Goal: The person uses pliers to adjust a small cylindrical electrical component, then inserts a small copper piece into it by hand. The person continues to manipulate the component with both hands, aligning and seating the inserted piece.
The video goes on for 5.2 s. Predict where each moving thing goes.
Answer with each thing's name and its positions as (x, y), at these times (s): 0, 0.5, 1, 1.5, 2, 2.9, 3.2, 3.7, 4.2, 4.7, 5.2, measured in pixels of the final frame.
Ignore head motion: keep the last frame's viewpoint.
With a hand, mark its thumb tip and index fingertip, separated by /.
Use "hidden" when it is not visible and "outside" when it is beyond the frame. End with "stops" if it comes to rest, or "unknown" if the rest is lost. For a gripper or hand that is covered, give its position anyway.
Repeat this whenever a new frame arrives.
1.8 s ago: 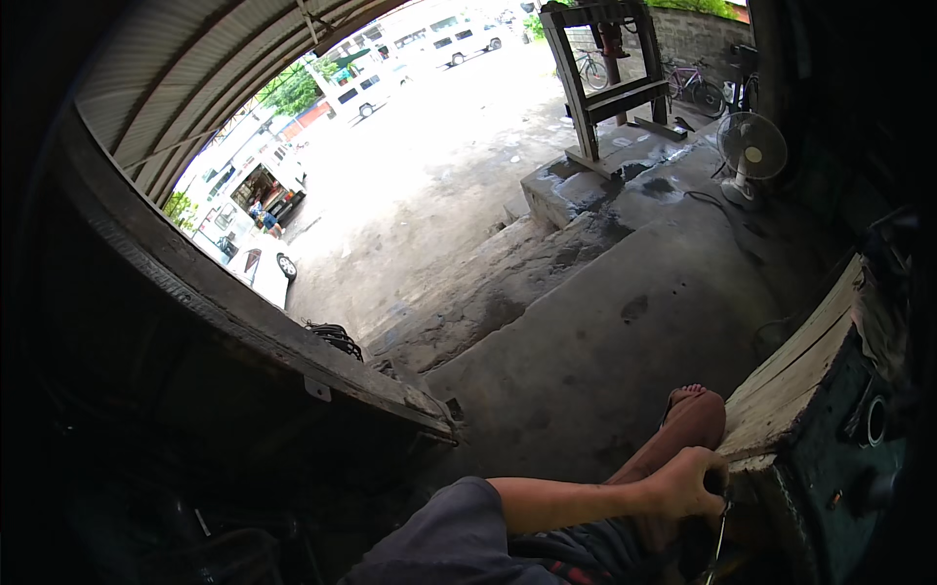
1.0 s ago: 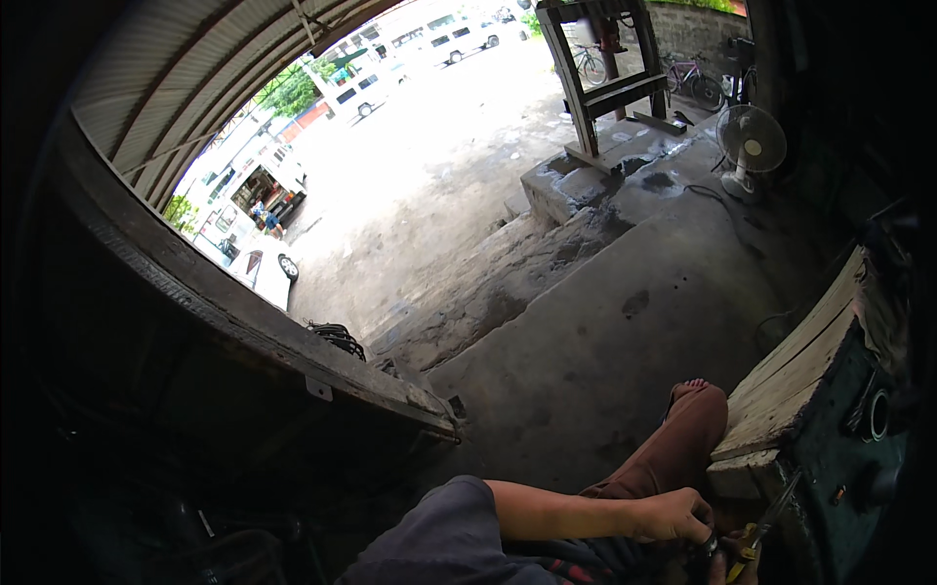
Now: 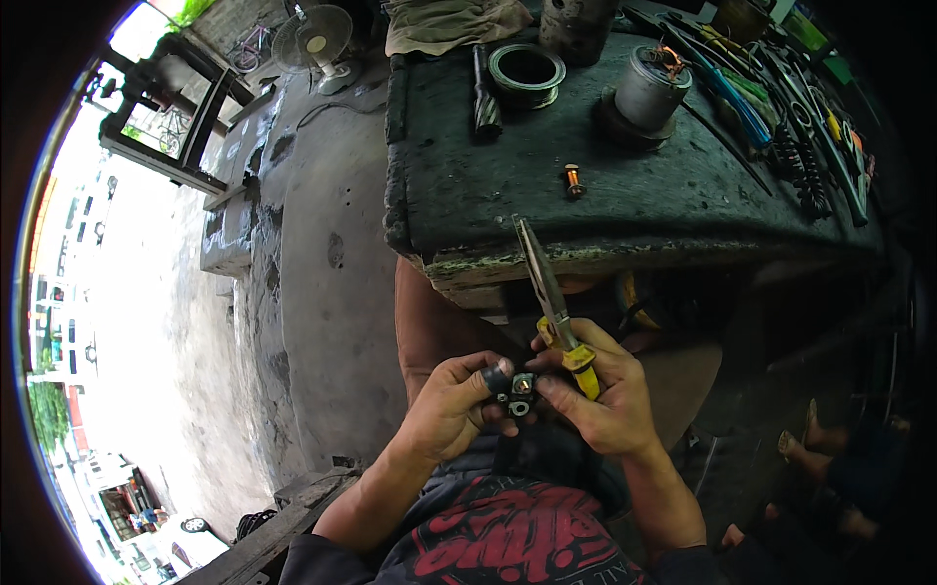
yellow-handled long-nose pliers: (567, 335) (567, 338) (596, 385) (578, 395) (573, 399) (611, 389) (594, 374) (577, 398) (570, 397) (573, 395) (603, 385)
black cylindrical electrical component (solenoid cap): (518, 392) (522, 394) (476, 344) (471, 338) (476, 342) (506, 362) (513, 371) (463, 340) (469, 329) (472, 331) (487, 352)
left hand: (499, 364)/(514, 371) (501, 368)/(514, 374) (460, 338)/(465, 331) (465, 346)/(457, 330) (470, 354)/(454, 335) (520, 390)/(488, 334) (519, 393)/(496, 351) (442, 339)/(450, 328) (448, 332)/(449, 324) (460, 340)/(453, 327) (447, 330)/(473, 335)
right hand: (541, 384)/(535, 362) (542, 388)/(537, 366) (611, 433)/(609, 395) (599, 434)/(598, 397) (595, 436)/(598, 407) (582, 440)/(580, 417) (554, 420)/(554, 398) (590, 443)/(591, 405) (594, 434)/(603, 402) (598, 430)/(607, 399) (576, 429)/(586, 397)

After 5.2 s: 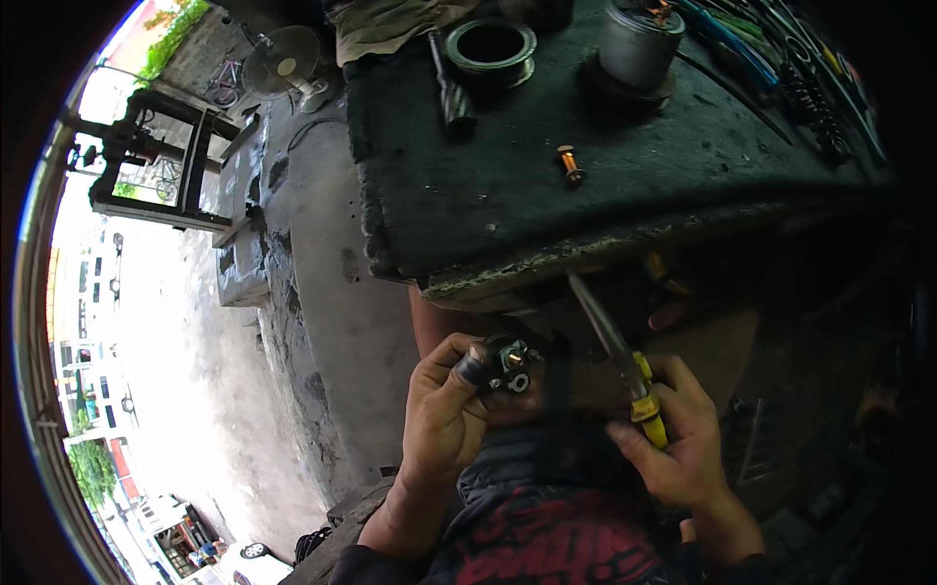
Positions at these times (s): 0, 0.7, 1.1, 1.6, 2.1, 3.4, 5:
yellow-handled long-nose pliers: (637, 385) (616, 340) (639, 346) (644, 402) (647, 396) (636, 398) (630, 399)
black cylindrical electrical component (solenoid cap): (508, 366) (563, 409) (563, 396) (517, 353) stops
left hand: (461, 350)/(490, 349) (532, 382)/(559, 386) (542, 376)/(550, 368) (465, 338)/(504, 327) (467, 341)/(505, 334) (513, 370)/(498, 348) (508, 360)/(506, 354)
right hand: (612, 435)/(619, 399) (592, 402)/(592, 382) (615, 407)/(623, 381) (657, 454)/(663, 408) (658, 451)/(662, 403) (663, 439)/(667, 403) (664, 441)/(676, 412)

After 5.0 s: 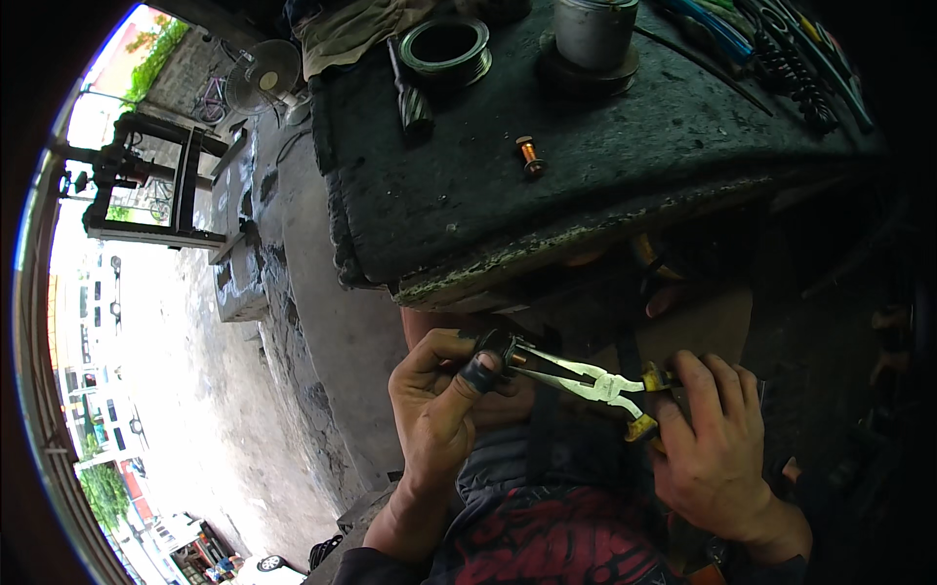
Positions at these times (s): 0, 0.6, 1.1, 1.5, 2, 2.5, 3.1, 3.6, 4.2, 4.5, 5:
yellow-handled long-nose pliers: (621, 392) (623, 425) (626, 394) (621, 394) (621, 398) (622, 426) (624, 398) (618, 393) (619, 396) (618, 407) (630, 398)
black cylindrical electrical component (solenoid cap): (499, 354) (510, 356) (513, 349) (504, 353) (510, 354) (516, 358) (511, 348) (508, 356) (511, 357) (518, 351) (517, 348)
left hand: (488, 359)/(487, 354) (503, 372)/(486, 359) (502, 355)/(494, 350) (494, 358)/(489, 353) (501, 370)/(489, 357) (512, 383)/(498, 362) (498, 353)/(491, 342) (496, 357)/(492, 350) (506, 364)/(495, 356) (512, 372)/(499, 355) (505, 349)/(502, 342)
right hand: (659, 434)/(669, 403) (627, 479)/(634, 467) (655, 443)/(665, 407) (666, 435)/(666, 396) (656, 444)/(656, 409) (627, 475)/(634, 453) (645, 446)/(655, 409) (652, 429)/(661, 402) (650, 433)/(661, 416) (628, 455)/(640, 428) (648, 446)/(656, 406)

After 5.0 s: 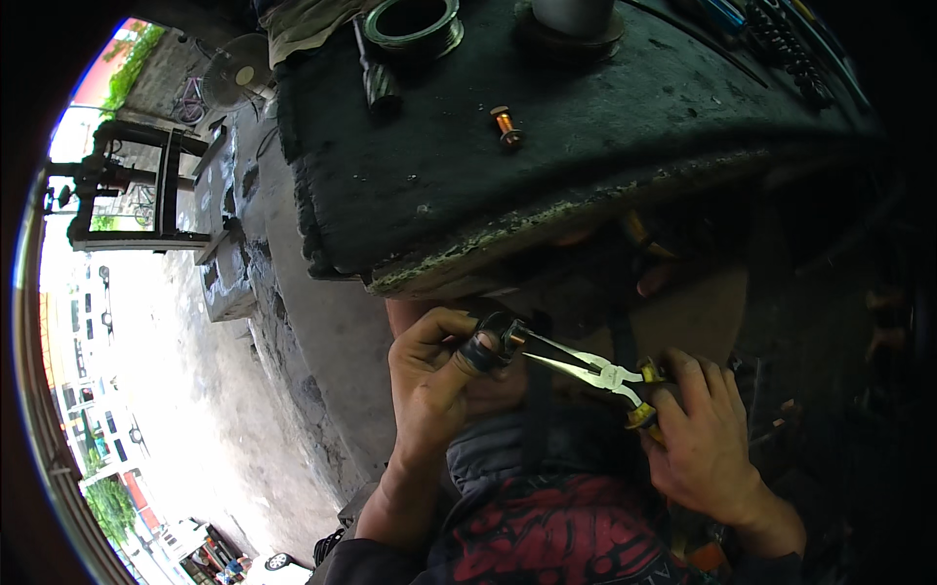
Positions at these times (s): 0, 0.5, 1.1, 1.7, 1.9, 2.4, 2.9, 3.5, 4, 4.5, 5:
yellow-handled long-nose pliers: (624, 383) (615, 378) (611, 382) (609, 401) (610, 406) (613, 378) (611, 373) (601, 379) (591, 389) (582, 385) (583, 401)
black cylindrical electrical component (solenoid cap): (502, 336) (502, 343) (504, 347) (506, 340) (508, 340) (500, 339) (498, 341) (494, 346) (487, 354) stops
left hand: (489, 339)/(486, 331) (484, 341)/(486, 337) (501, 354)/(489, 343) (502, 364)/(488, 345) (502, 362)/(490, 343) (483, 327)/(490, 330) (490, 334)/(488, 334) (475, 324)/(481, 336) (472, 334)/(488, 326) (446, 323)/(475, 324) (452, 324)/(478, 323)
right hand: (644, 433)/(650, 392) (650, 412)/(659, 387) (647, 417)/(653, 400) (614, 446)/(623, 408) (614, 453)/(622, 424) (645, 414)/(653, 386) (642, 408)/(652, 384) (627, 415)/(639, 387) (622, 424)/(628, 396) (616, 423)/(610, 387) (610, 436)/(606, 405)

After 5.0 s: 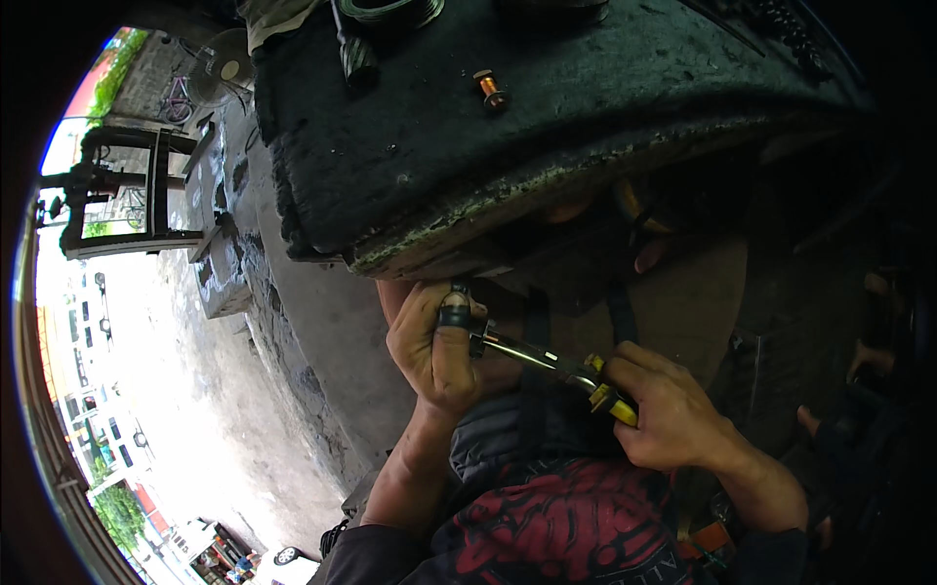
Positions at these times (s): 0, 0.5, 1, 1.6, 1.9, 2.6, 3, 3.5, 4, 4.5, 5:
yellow-handled long-nose pliers: (586, 382) (589, 361) (583, 362) (578, 368) (578, 369) (573, 372) (569, 370) (570, 369) (549, 368) (551, 371) (552, 376)
black cylindrical electrical component (solenoid cap): (476, 333) (479, 333) (478, 329) (477, 332) (482, 332) (481, 342) (477, 341) (479, 340) (457, 330) (461, 334) (465, 340)
left hand: (445, 305)/(472, 302) (446, 290)/(481, 305) (453, 291)/(483, 308) (455, 294)/(478, 306) (463, 296)/(481, 309) (462, 305)/(478, 324) (460, 305)/(476, 323) (468, 303)/(472, 322) (449, 303)/(455, 316) stops
right hand: (614, 418)/(609, 386) (619, 398)/(630, 366) (610, 400)/(620, 371) (596, 409)/(610, 374) (596, 409)/(610, 380) (598, 405)/(605, 380) (589, 406)/(601, 377) (601, 395)/(605, 358) (586, 398)/(584, 359) (587, 402)/(581, 361) (584, 406)/(577, 364)

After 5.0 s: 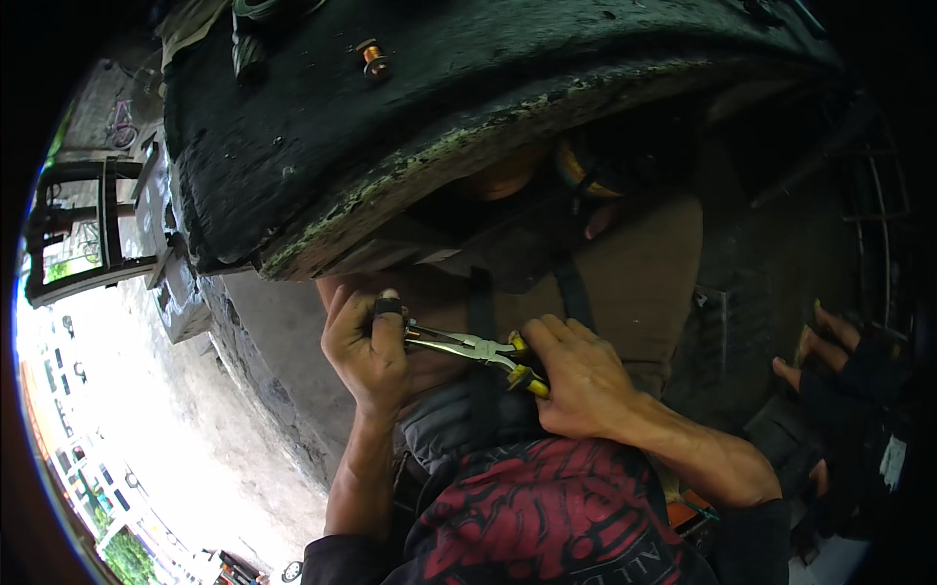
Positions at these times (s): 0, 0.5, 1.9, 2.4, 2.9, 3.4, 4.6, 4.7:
yellow-handled long-nose pliers: (502, 357) (514, 356) outside outside stops
black cylindrical electrical component (solenoid cap): (403, 331) (411, 322) (464, 307) (461, 295) (470, 314) (475, 329) (457, 316) (456, 316)
small copper bolt: (373, 58) (373, 58) (373, 58) (373, 58) (373, 58) (385, 78) (479, 295) (479, 295)
left hand: (382, 299)/(393, 313) (401, 294)/(404, 306) (422, 289)/(466, 268) (387, 295)/(459, 252) (445, 337)/(462, 256) (467, 345)/(463, 291) (450, 289)/(473, 267) (449, 288)/(473, 266)
right hand: (541, 385)/(527, 341) (550, 383)/(534, 342) (659, 6)/outside (655, 130)/(662, 66) (465, 60)/(380, 35) (419, 56)/(391, 58) (490, 329)/(484, 272) (488, 329)/(483, 274)

